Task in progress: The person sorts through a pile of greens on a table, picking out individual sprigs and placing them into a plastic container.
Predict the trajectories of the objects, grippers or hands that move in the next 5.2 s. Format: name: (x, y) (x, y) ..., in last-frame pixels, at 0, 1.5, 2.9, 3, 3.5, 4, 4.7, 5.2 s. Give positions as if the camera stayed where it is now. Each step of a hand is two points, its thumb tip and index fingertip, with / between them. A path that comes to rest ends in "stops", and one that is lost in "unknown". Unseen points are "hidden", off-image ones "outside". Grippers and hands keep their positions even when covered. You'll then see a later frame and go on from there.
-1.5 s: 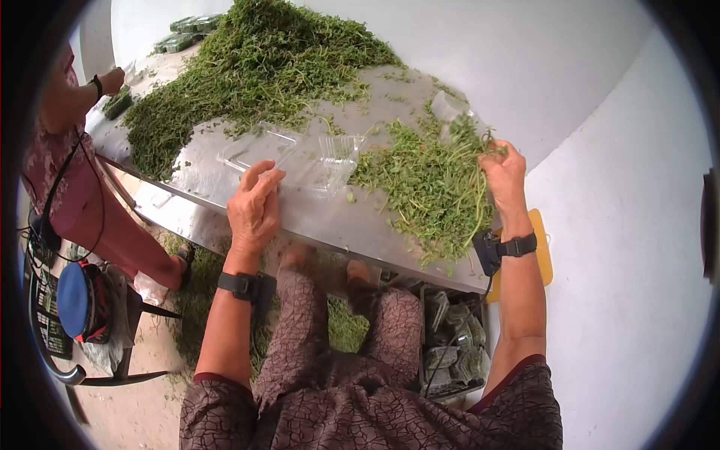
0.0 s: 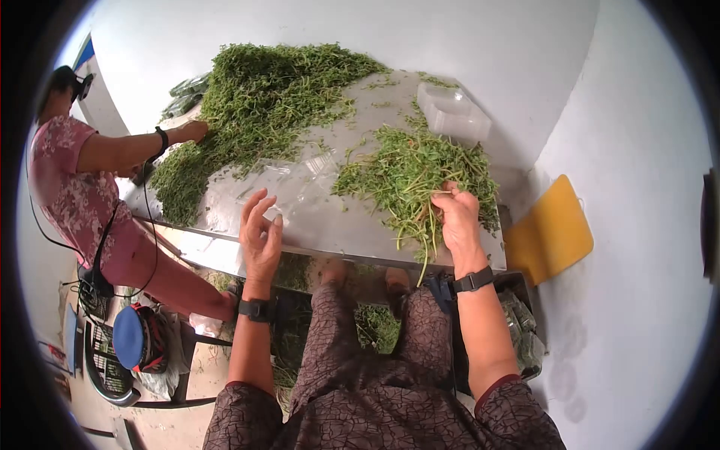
bunch of leafy green sprigs: (428, 200) (380, 189) (345, 216) (344, 229) (385, 333) (367, 349) (381, 335) (364, 296)
left hand: (276, 220)/(274, 200) (400, 199)/(396, 190) (366, 228)/(377, 224) (365, 243)/(377, 241) (373, 342)/(385, 325) (353, 350)/(363, 348) (374, 343)/(378, 336) (361, 305)/(372, 304)
right hand: (433, 195)/(432, 185) (414, 208)/(401, 193) (376, 260)/(376, 245) (381, 278)/(380, 261) (394, 314)/(384, 300) (391, 348)/(390, 342) (395, 338)/(396, 330) (429, 288)/(413, 295)

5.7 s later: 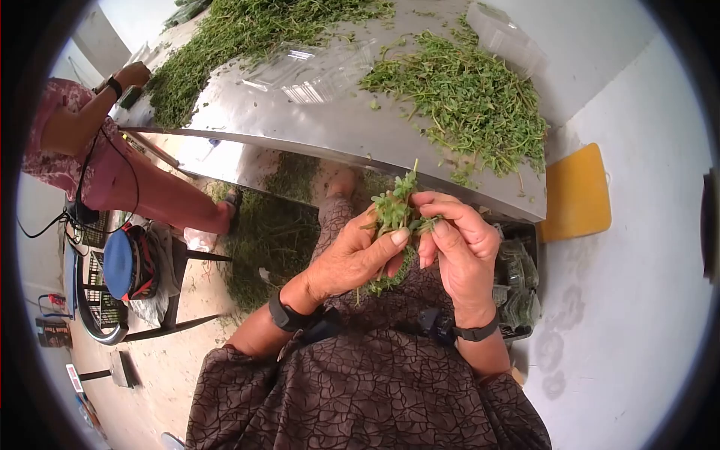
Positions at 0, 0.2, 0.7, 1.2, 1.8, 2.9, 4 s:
bunch of leafy green sprigs: (395, 216) (402, 224) (340, 176) (332, 182) (327, 181) (369, 192) (382, 211)
left hand: (406, 231)/(416, 219) (416, 252)/(422, 241) (339, 163)/(359, 162) (331, 173)/(352, 175) (325, 177)/(346, 177) (370, 200)/(387, 214) (394, 241)/(398, 224)
right hand: (437, 222)/(423, 211) (427, 225)/(421, 209) (379, 254)/(384, 215) (360, 262)/(365, 228) (380, 258)/(374, 247) (399, 251)/(395, 241) (408, 209)/(389, 193)

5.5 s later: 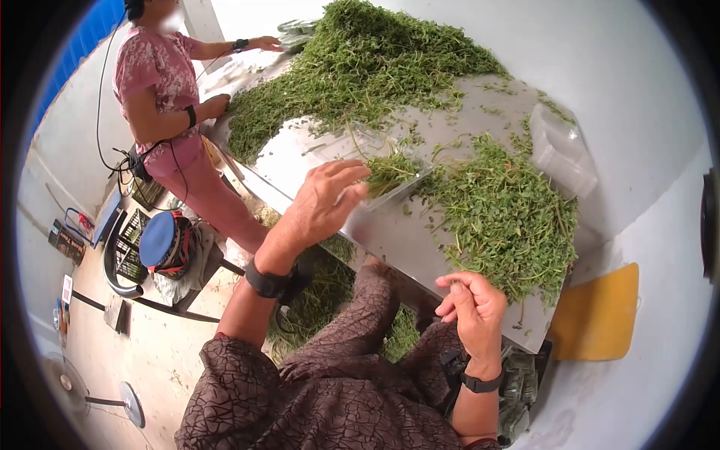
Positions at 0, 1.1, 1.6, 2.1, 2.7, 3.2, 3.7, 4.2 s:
left hand: (365, 187)/(366, 171) (373, 224)/(376, 208) (320, 188)/(330, 162) (327, 179)/(343, 168) (332, 183)/(345, 172) (351, 199)/(355, 198) (347, 204)/(356, 190) (360, 225)/(366, 201)

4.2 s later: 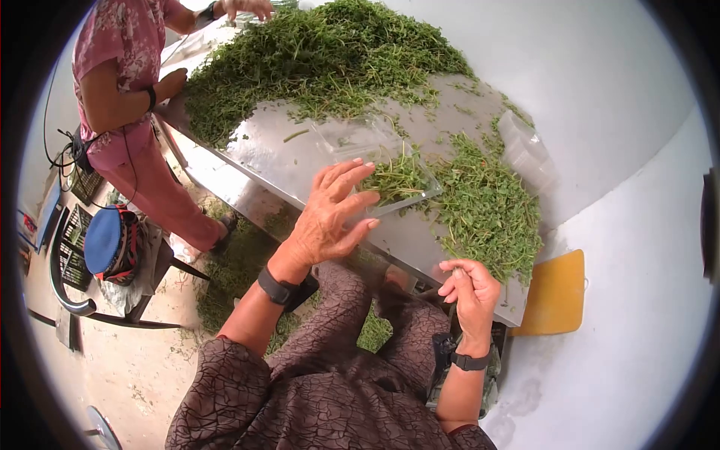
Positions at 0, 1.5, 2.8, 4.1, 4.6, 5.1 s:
left hand: (370, 220)/(375, 195) (343, 194)/(345, 162) (335, 180)/(335, 153) (340, 190)/(334, 161) (340, 190)/(337, 161) (360, 202)/(357, 168)
right hand: (456, 268)/(446, 266) (475, 246)/(469, 227) (387, 176)/(394, 161) (427, 240)/(436, 221) (424, 245)/(429, 231) (419, 247)/(425, 233)

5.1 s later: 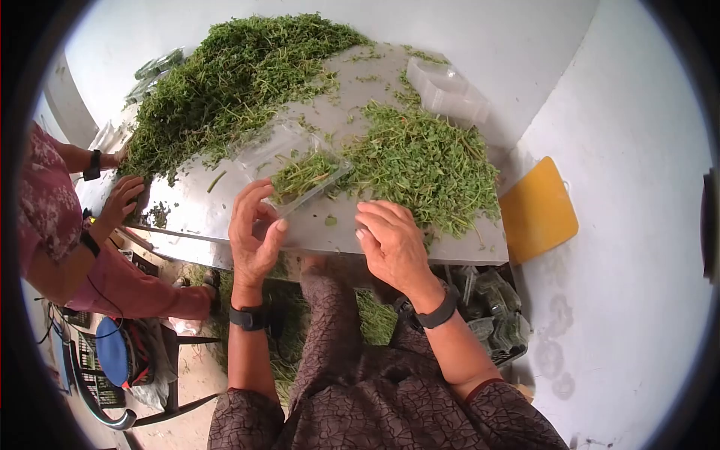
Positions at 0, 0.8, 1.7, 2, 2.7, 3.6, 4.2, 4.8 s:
thin green sprig: hidden hidden (464, 139) (443, 148) (302, 155) hidden hidden hidden
left hand: (284, 219)/(270, 189) (265, 214)/(266, 192) (267, 210)/(264, 190) (268, 214)/(266, 192) stops
right hand: (363, 232)/(363, 217) (465, 144)/(470, 130) (463, 124)/(457, 130) (441, 131)/(436, 136) (311, 150)/(301, 138) (300, 194)/(304, 190) (455, 173)/(447, 153) (477, 188)/(481, 182)

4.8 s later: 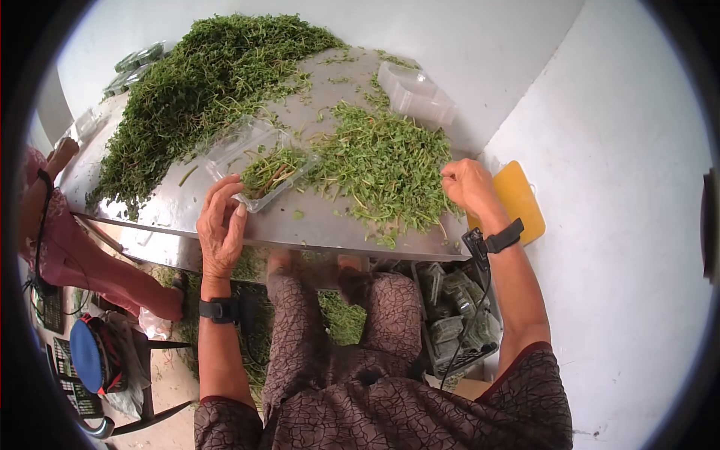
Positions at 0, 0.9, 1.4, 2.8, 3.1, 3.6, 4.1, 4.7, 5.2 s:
leafy green sprig: (441, 180) (266, 148) (264, 168) hidden hidden hidden hidden hidden hidden
right hand: (443, 185)/(446, 180) (286, 134)/(276, 127) (292, 167)/(279, 161) (287, 183)/(296, 182) (261, 174)/(269, 169) (263, 196)/(278, 193) (421, 135)/(422, 124) (419, 126)/(428, 136) (406, 127)/(408, 138)

